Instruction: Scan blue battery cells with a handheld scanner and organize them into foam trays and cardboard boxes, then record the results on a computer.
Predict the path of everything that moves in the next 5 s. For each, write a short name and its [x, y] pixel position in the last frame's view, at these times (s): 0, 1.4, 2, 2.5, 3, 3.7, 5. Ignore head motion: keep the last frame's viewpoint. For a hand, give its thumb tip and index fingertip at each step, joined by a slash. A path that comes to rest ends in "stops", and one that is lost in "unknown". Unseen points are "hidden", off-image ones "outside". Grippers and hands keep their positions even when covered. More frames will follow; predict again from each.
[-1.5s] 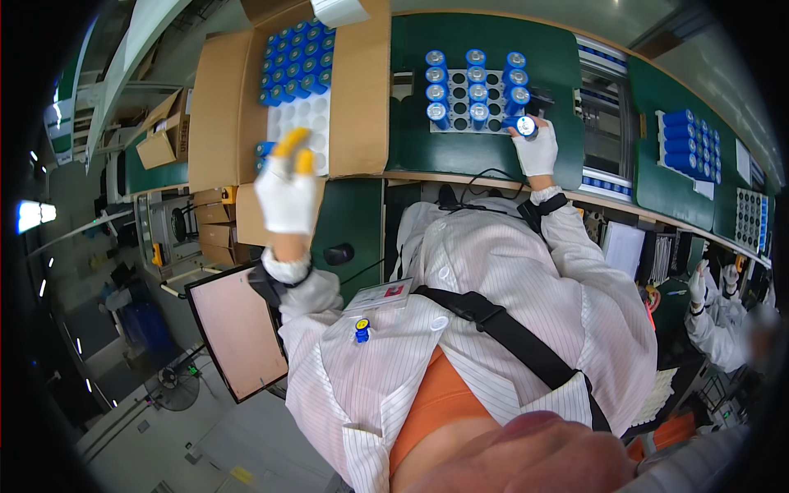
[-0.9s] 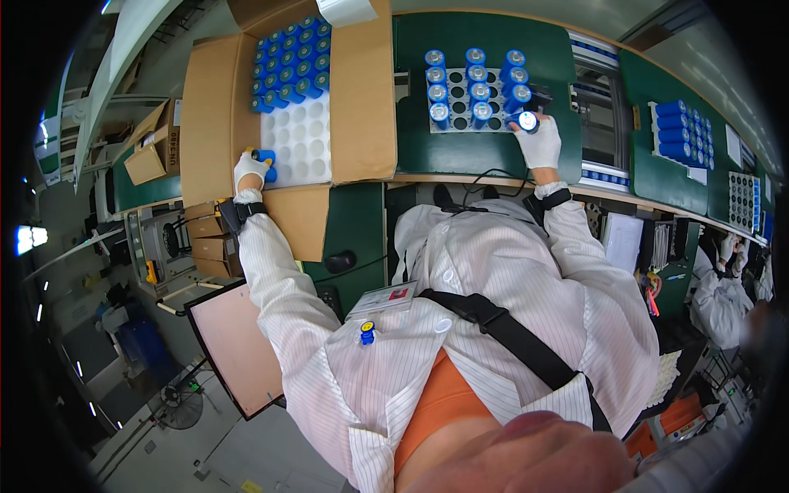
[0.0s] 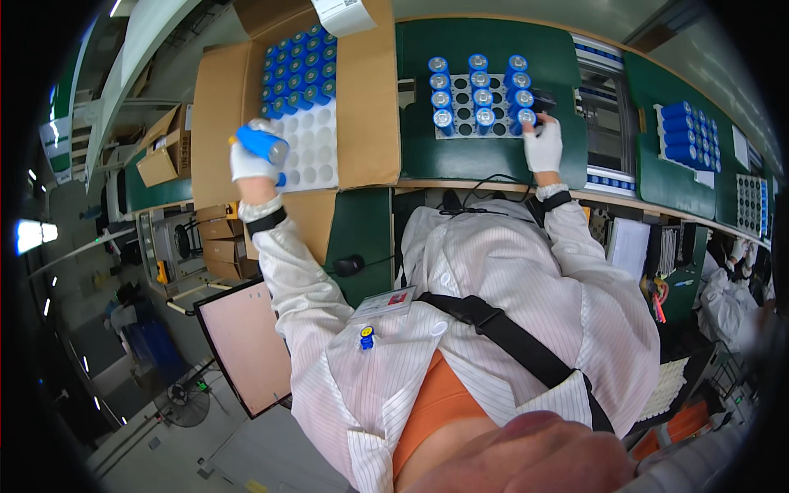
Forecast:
black handheld barcode scanner: [542, 102] [508, 155] [522, 155] [517, 151] [513, 147] [487, 139] [425, 164]
blue battery cell: [261, 144] [447, 58] [458, 68] stops
blue battery cell: [279, 179] [279, 179] [279, 179] [279, 179] [279, 179] [275, 180] [311, 141]
left hand: [243, 133]/[261, 126] [451, 31]/[445, 32] [453, 73]/[452, 59] [463, 74]/[458, 58] [451, 64]/[450, 41] [277, 177]/[256, 171] [268, 128]/[286, 126]
right hand: [521, 122]/[536, 117] [505, 173]/[510, 158] [516, 174]/[523, 165] [513, 172]/[519, 162] [507, 169]/[513, 158] [486, 162]/[489, 150] [434, 188]/[427, 167]

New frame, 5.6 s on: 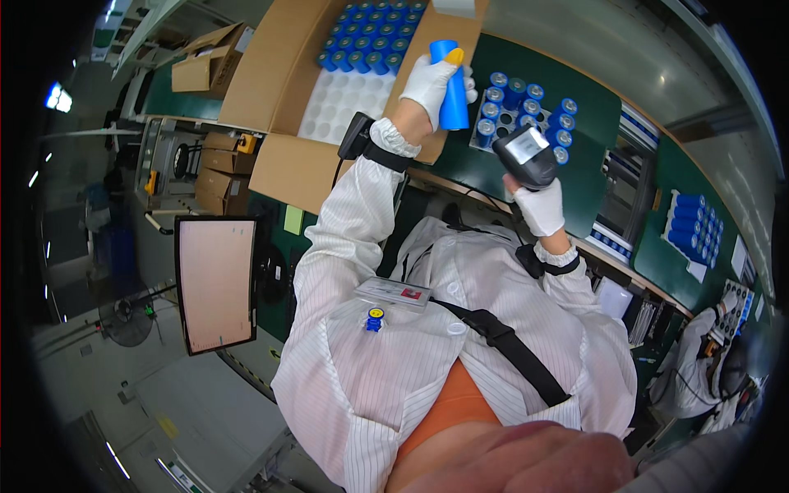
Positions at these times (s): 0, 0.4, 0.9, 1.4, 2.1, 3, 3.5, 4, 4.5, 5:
black handheld barcode scanner: [526, 155] [580, 171] [590, 185] [655, 215] [602, 155] [599, 156] [574, 164] [569, 176] [496, 180] [514, 194]
blue battery cell: [449, 85] [515, 85] [511, 102] stops
blue battery cell: hidden hidden hidden hidden hidden [402, 70] [397, 65] [370, 51] [421, 85] [479, 104]
left hand: [454, 55]/[454, 57] [511, 96]/[510, 73] [507, 108]/[507, 91] [517, 110]/[506, 98] [310, 68]/[297, 63] [363, 66]/[351, 48] [402, 71]/[393, 57] [338, 36]/[352, 37] [413, 52]/[433, 63] [488, 70]/[492, 79]
right hand: [505, 177]/[509, 170] [555, 178]/[558, 174] [563, 191]/[568, 184] [638, 200]/[640, 194] [578, 159]/[579, 150] [574, 158]/[576, 152] [551, 166]/[556, 167] [548, 181]/[554, 179] [493, 192]/[498, 173] [511, 206]/[523, 189]

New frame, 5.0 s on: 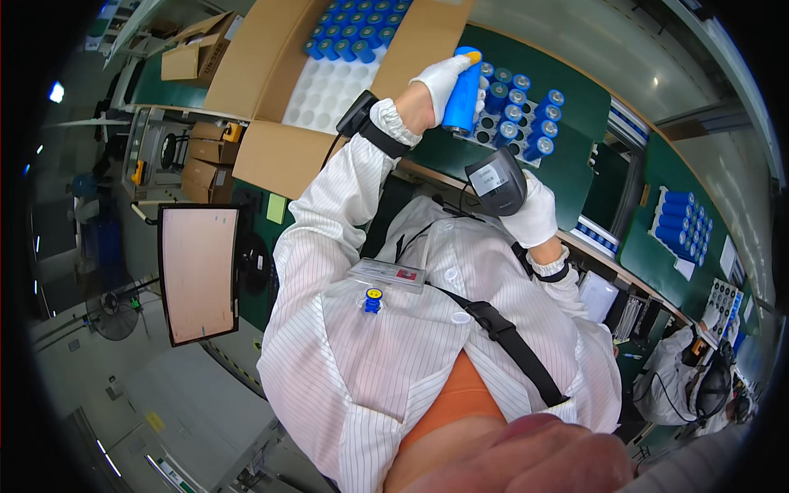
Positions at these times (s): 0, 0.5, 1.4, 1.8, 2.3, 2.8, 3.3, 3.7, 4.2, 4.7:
black handheld barcode scanner: [496, 182] [555, 186] [553, 185] [548, 182] [545, 180] [552, 176] [535, 166] [535, 173] [531, 174] [481, 166]
blue battery cell: [462, 91] [488, 97] [493, 111] stops
blue battery cell: hidden hidden hidden hidden hidden [363, 46] [363, 50] [364, 51] [342, 46] [417, 74]
left hand: [471, 58]/[476, 67] [503, 113]/[489, 90] [491, 119]/[482, 94] [491, 116]/[487, 98] [496, 117]/[486, 95] [504, 170]/[505, 152] [366, 57]/[354, 40] [374, 58]/[360, 43] [313, 31]/[331, 30] [400, 38]/[419, 52]
right hand: [492, 194]/[505, 177] [535, 199]/[547, 191] [532, 197]/[544, 190] [529, 195]/[541, 190] [527, 193]/[538, 187] [531, 186]/[542, 178] [517, 180]/[528, 171] [518, 189]/[528, 180] [514, 190]/[525, 183] [472, 186]/[481, 163]

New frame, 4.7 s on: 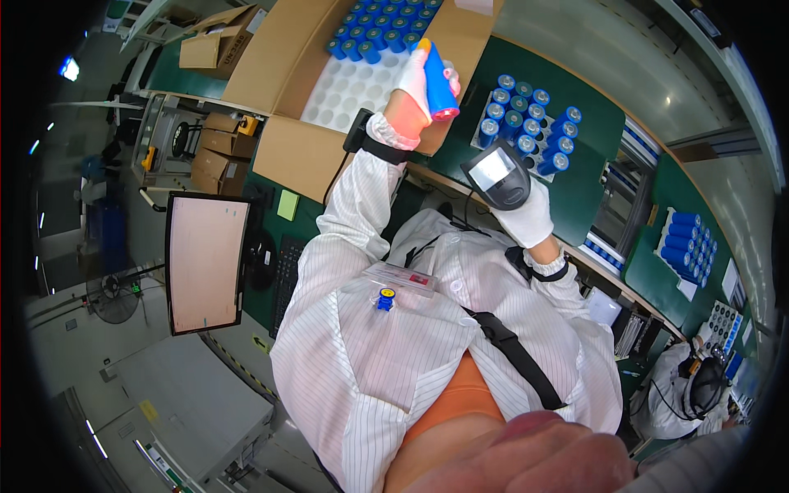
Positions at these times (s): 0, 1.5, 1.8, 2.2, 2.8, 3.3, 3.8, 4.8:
black handheld barcode scanner: [497, 176] [556, 193] [552, 188] [551, 183] [545, 182] [540, 186] [518, 172] [567, 202]
blue battery cell: [438, 81] [503, 139] stops
blue battery cell: hidden [368, 52] [368, 52] [368, 52] [372, 53] [353, 39] [386, 61] [570, 88]
left hand: [423, 45]/[440, 59] [503, 146]/[499, 125] [502, 145]/[499, 127] [509, 159]/[505, 138] [376, 61]/[361, 45] [361, 43]/[345, 36] [368, 34]/[385, 42] [567, 98]/[566, 78]
right hand: [487, 195]/[497, 173] [539, 204]/[549, 203] [536, 201]/[546, 199] [535, 196]/[545, 192] [528, 191]/[537, 185] [524, 200]/[535, 193] [506, 193]/[516, 180] [550, 218]/[560, 210]

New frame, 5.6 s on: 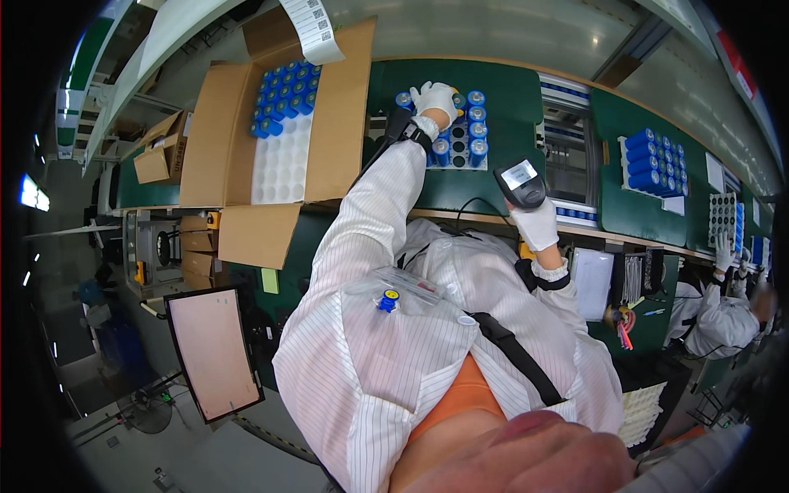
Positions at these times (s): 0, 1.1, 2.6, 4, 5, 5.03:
black handheld barcode scanner: [520, 184] [475, 165] [425, 183] [495, 190] [489, 190] [487, 190]
blue battery cell: [272, 127] [271, 131] [345, 119] [453, 101] [464, 115] [463, 115]
left hand: [458, 110]/[453, 94] [268, 127]/[252, 122] [319, 97]/[334, 101] [460, 111]/[448, 96] [466, 123]/[453, 110] [467, 122]/[454, 110]
right hand: [507, 201]/[514, 193] [467, 184]/[473, 176] [425, 210]/[424, 186] [487, 211]/[495, 204] [480, 211]/[487, 202] [479, 211]/[485, 201]

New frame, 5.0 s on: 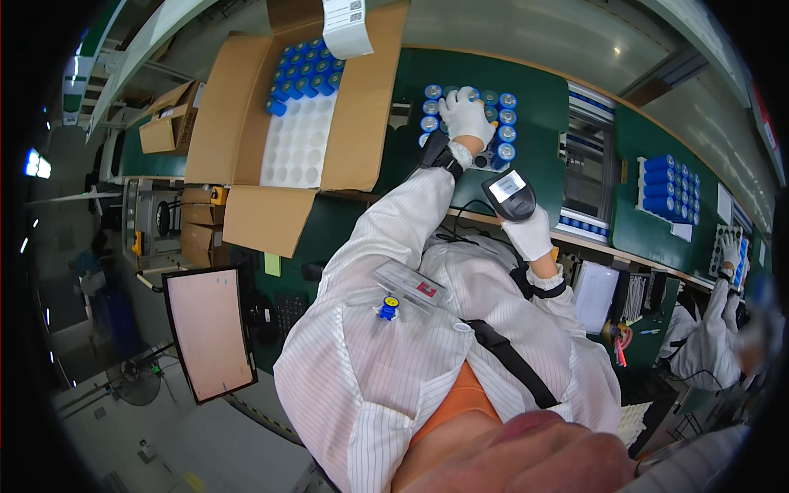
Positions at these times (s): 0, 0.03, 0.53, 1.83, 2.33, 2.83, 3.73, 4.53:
black handheld barcode scanner: [509, 196] [507, 196] [502, 195] [482, 192] [451, 188] [444, 186] [529, 194] [526, 177]
blue battery cell: [276, 107] [276, 107] [276, 107] [279, 105] [277, 121] [387, 114] [480, 133] [489, 135]
left hand: [491, 123]/[479, 109] [492, 123]/[480, 108] [489, 122]/[475, 107] [286, 99]/[271, 106] [260, 102]/[273, 103] [373, 83]/[395, 92] [482, 141]/[482, 123] [389, 83]/[378, 68]
right hand: [498, 216]/[506, 207] [497, 216]/[504, 207] [491, 216]/[498, 207] [469, 210]/[478, 202] [446, 211]/[454, 197] [440, 207]/[446, 186] [515, 210]/[525, 203] [508, 192]/[516, 185]

